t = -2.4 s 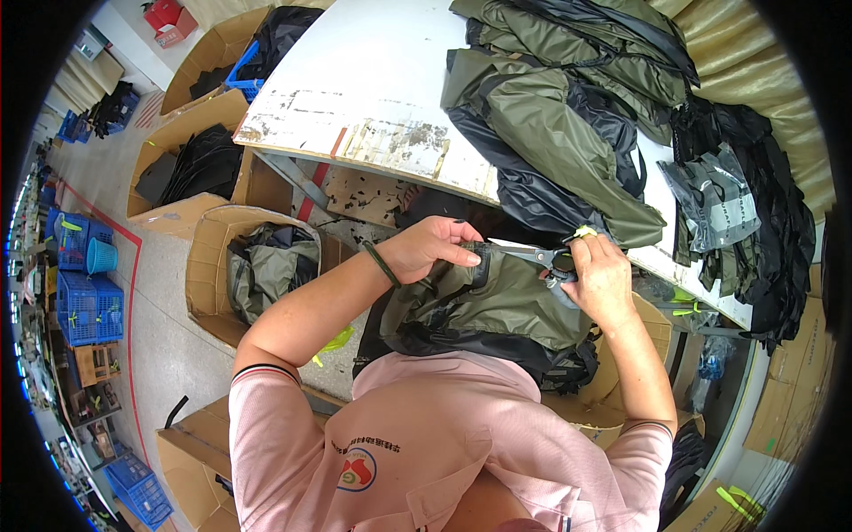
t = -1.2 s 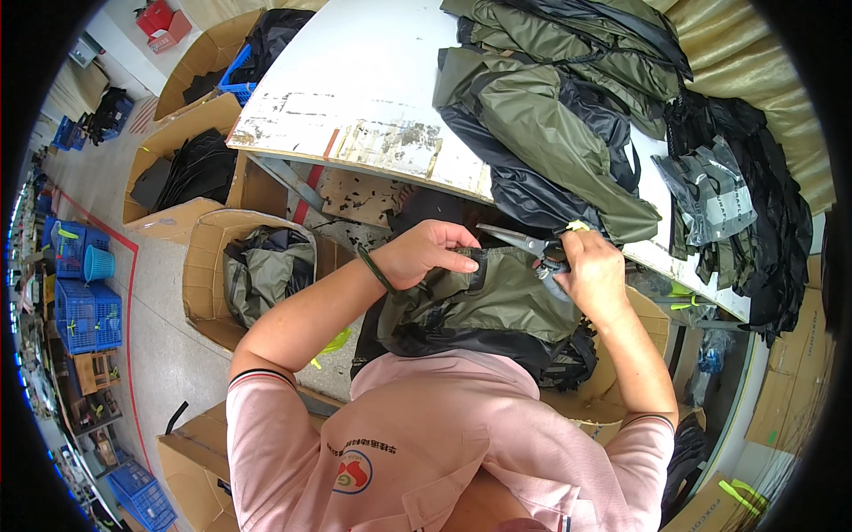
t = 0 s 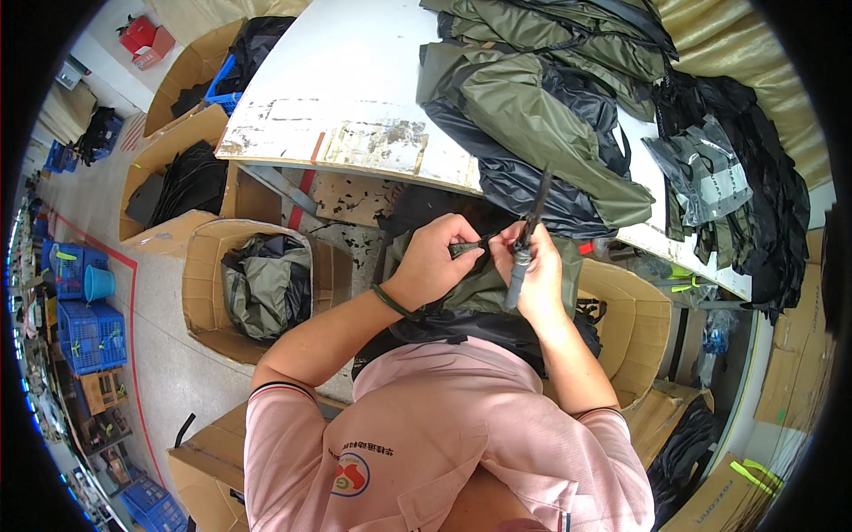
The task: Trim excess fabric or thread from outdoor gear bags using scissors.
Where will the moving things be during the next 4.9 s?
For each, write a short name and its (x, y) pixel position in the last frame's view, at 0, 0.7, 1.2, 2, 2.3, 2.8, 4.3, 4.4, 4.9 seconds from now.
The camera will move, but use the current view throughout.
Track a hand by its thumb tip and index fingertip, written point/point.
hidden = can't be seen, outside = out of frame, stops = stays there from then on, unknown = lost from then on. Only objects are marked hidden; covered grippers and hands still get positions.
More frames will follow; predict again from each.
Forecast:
scissors with gray wrapped handles: (526, 237) (517, 246) (573, 249) (551, 314) (553, 308) (585, 306) (649, 244) (647, 264) (659, 307)
olive and black gear bag: (477, 295) (478, 296) (481, 289) (450, 265) (444, 266) (456, 266) (274, 285) stops
olive and black gear bag: (530, 136) (530, 136) (530, 136) (530, 136) (530, 136) (530, 136) (533, 149) (533, 157) (513, 199)
left hand: (477, 254)/(472, 244) (478, 256)/(478, 245) (421, 276)/(434, 265) (389, 311)/(397, 288) (378, 317)/(386, 294) (379, 307)/(377, 300) (485, 81)/(479, 54) (523, 72)/(512, 47) (406, 163)/(369, 143)
right hand: (496, 247)/(509, 240) (511, 245)/(520, 238) (560, 256)/(565, 237) (550, 325)/(548, 306) (552, 321)/(549, 300) (572, 307)/(579, 302) (617, 240)/(635, 238) (611, 266)/(630, 262) (642, 303)/(658, 299)

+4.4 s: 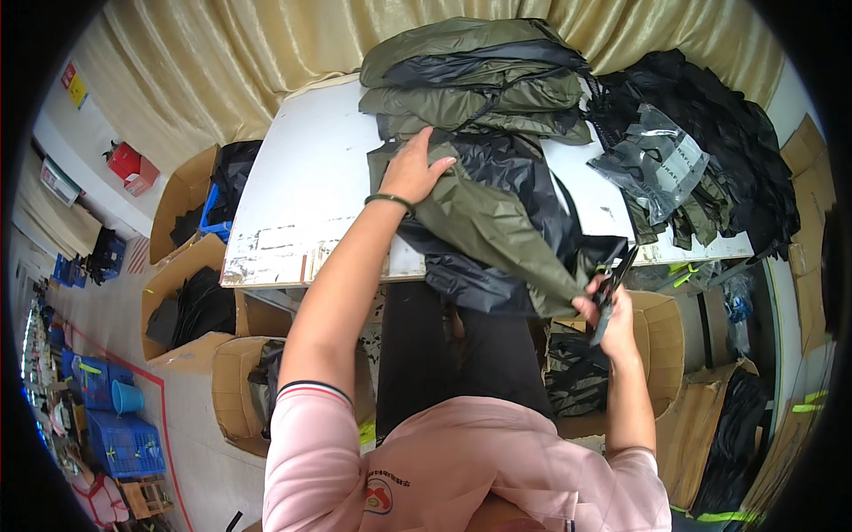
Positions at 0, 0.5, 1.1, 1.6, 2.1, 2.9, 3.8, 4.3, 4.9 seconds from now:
scissors with gray wrapped handles: (608, 287) (641, 319) (613, 343) (548, 337) (533, 334) (465, 347) (475, 343) (585, 361) (582, 310)
olive and black gear bag: (490, 226) (481, 272) (485, 354) (467, 361) (453, 370) (435, 376) (434, 379) (450, 369) (463, 337)
left hand: (449, 158)/(434, 137) (364, 277)/(332, 270) (397, 399)/(393, 389) (395, 404)/(395, 394) (414, 388)/(410, 376) (424, 381)/(421, 371) (421, 381)/(420, 372) (381, 363)/(380, 352) (399, 325)/(397, 313)
right hand: (575, 303)/(592, 293) (623, 322)/(636, 313) (615, 349)/(618, 337) (541, 351)/(542, 340) (529, 358)/(535, 325) (482, 367)/(483, 330) (492, 366)/(496, 334) (575, 385)/(577, 367) (579, 313)/(573, 300)

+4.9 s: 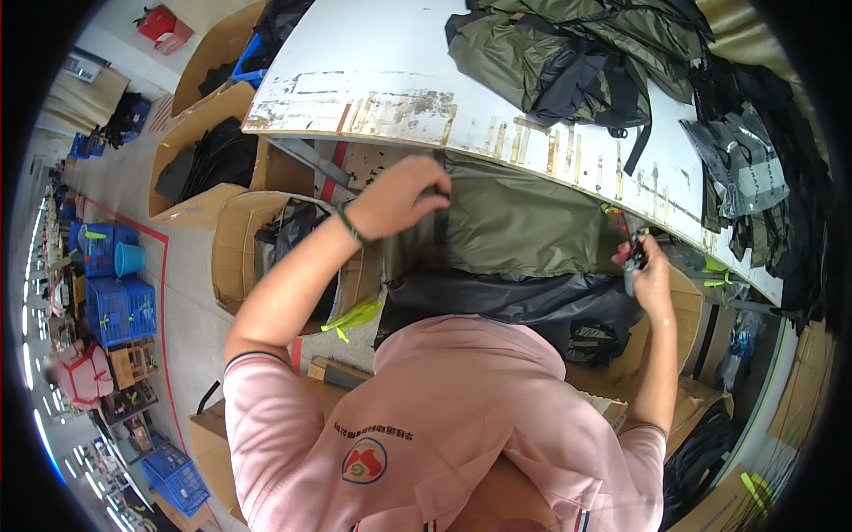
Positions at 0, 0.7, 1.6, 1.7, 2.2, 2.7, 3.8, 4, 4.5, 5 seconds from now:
scissors with gray wrapped handles: (634, 259) (594, 286) (630, 172) (615, 139) (620, 153) (597, 337) (679, 200) (654, 216) stops
olive and black gear bag: (513, 239) (513, 227) (299, 251) (282, 258) (261, 244) stops
olive and black gear bag: (552, 69) (552, 69) (552, 69) (552, 69) (547, 84) (509, 219) (466, 189) (486, 200) (475, 196) (474, 195)
left hand: (443, 204)/(444, 189) (566, 284)/(578, 271) (272, 282)/(274, 267) (260, 301)/(259, 286) (426, 145)/(417, 109) (446, 180)/(452, 166) (307, 130)/(301, 127) (387, 129)/(382, 118) (410, 156)/(414, 129) (396, 143)/(392, 130)
right hand: (629, 261)/(629, 245) (588, 294)/(589, 275) (608, 172)/(622, 173) (593, 141)/(611, 145) (599, 139)/(608, 139) (582, 343)/(593, 338) (648, 201)/(660, 205) (633, 214)/(640, 220) (633, 221)/(643, 224) (638, 226)/(647, 226)

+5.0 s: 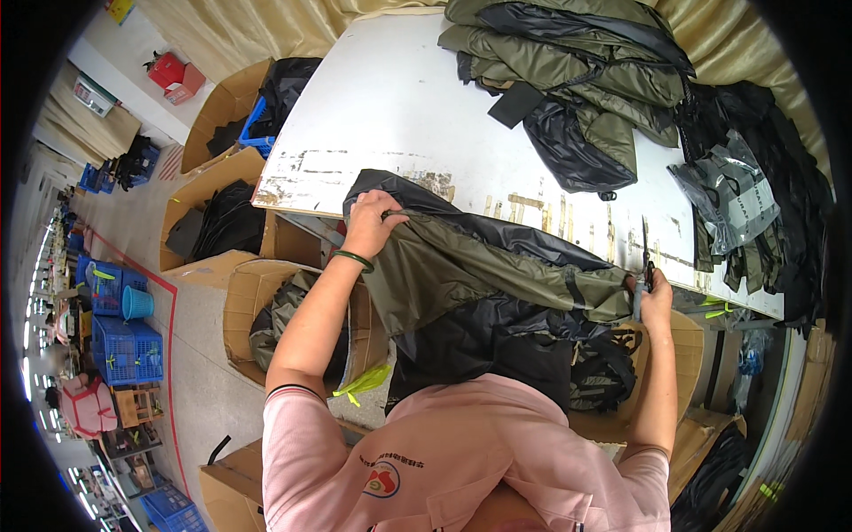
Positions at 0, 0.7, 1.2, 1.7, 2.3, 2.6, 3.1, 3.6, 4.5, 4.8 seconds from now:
scissors with gray wrapped handles: (646, 271) (592, 251) (510, 257) (516, 264) (582, 333) (628, 316) (637, 293) (579, 341) (608, 351) (597, 348)
olive and black gear bag: (477, 269) (471, 293) (456, 301) (454, 303) (461, 270) (474, 280) (491, 298) (463, 285) (470, 298) (469, 296)
left hand: (402, 222)/(398, 209) (443, 241)/(439, 235) (453, 260)/(452, 250) (453, 261)/(452, 251) (446, 318)/(438, 298) (408, 316)/(406, 309) (388, 311)/(385, 296) (523, 323)/(531, 316) (543, 334)/(548, 323) (546, 335)/(552, 325)
right hand: (634, 282)/(643, 281) (575, 274)/(597, 244) (511, 287)/(532, 255) (526, 287)/(541, 266) (580, 348)/(584, 330) (605, 322)/(619, 320) (636, 312)/(641, 291) (569, 347)/(576, 337) (617, 366)/(625, 342) (611, 365)/(616, 344)

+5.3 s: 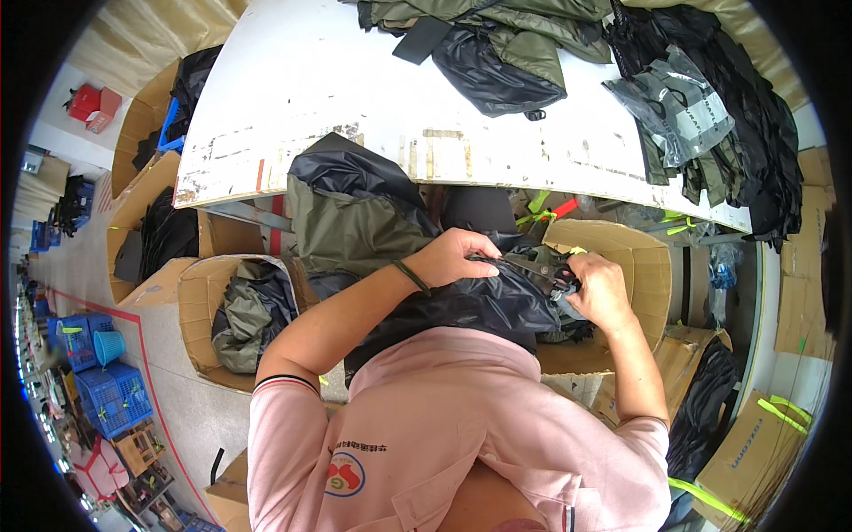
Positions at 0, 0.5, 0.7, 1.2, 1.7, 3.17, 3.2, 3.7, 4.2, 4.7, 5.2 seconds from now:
scissors with gray wrapped handles: (555, 279) (554, 269) (560, 259) (578, 122) (525, 88) (424, 9) (429, 23) (681, 232) (605, 274) (548, 220) (576, 218)
olive and black gear bag: (397, 246) (415, 256) (413, 249) (262, 300) (232, 317) stops
olive and black gear bag: outside outside outside outside outside (392, 131) (389, 133) (444, 161) (414, 278) (419, 279) (430, 290)
left hand: (493, 276)/(499, 266) (365, 272)/(359, 240) (339, 279)/(324, 245) (175, 362)/(172, 359) (192, 238)/(174, 210) (322, 113)/(307, 97) (307, 113)/(290, 105) (279, 199)/(272, 172) (280, 255)/(276, 237) (362, 217)/(360, 202) (358, 250)/(364, 229)
right hand: (574, 288)/(577, 274) (538, 289)/(550, 277) (541, 276)/(553, 265) (556, 129)/(578, 126) (515, 94)/(526, 80) (430, 28)/(444, 8) (432, 33)/(444, 15) (652, 223)/(669, 228) (596, 279)/(601, 271) (542, 226)/(544, 213) (555, 230)/(568, 221)

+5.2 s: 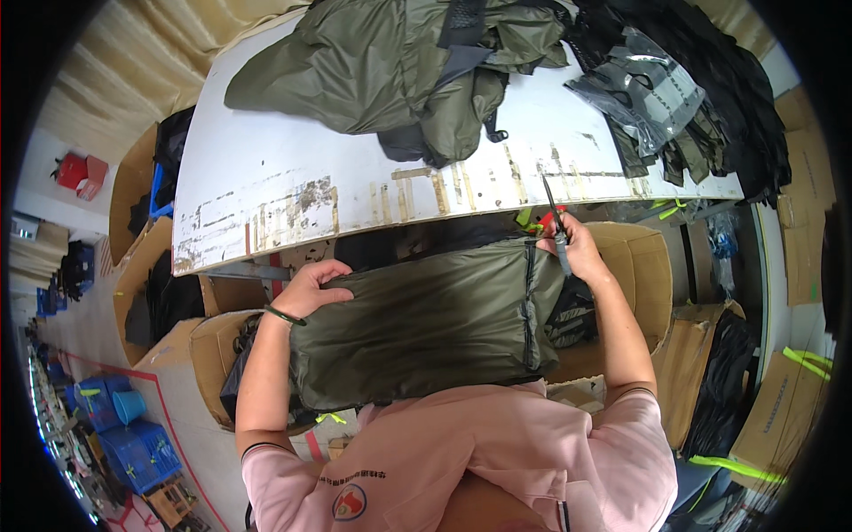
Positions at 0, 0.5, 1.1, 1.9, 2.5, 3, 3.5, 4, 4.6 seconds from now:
scissors with gray wrapped handles: (558, 230) (472, 250) (420, 259) (417, 265) (413, 270) (417, 272) (416, 259) (372, 282) (356, 277)
olive and black gear bag: (423, 326) (406, 336) (391, 344) (392, 345) (390, 348) (390, 356) (378, 345) (380, 355) (382, 354)
left hand: (350, 298)/(353, 276) (362, 305)/(362, 284) (365, 301)/(363, 282) (366, 303)/(364, 285) (368, 310)/(352, 268) (369, 316)/(350, 273) (312, 321)/(306, 295) (327, 336)/(325, 306) (329, 338)/(327, 310)
right hand: (539, 246)/(551, 234) (476, 276)/(481, 234) (434, 286)/(437, 245) (428, 288)/(433, 249) (427, 298)/(431, 258) (425, 294)/(435, 266) (421, 289)/(429, 258) (387, 316)/(391, 267) (371, 305)/(362, 267)

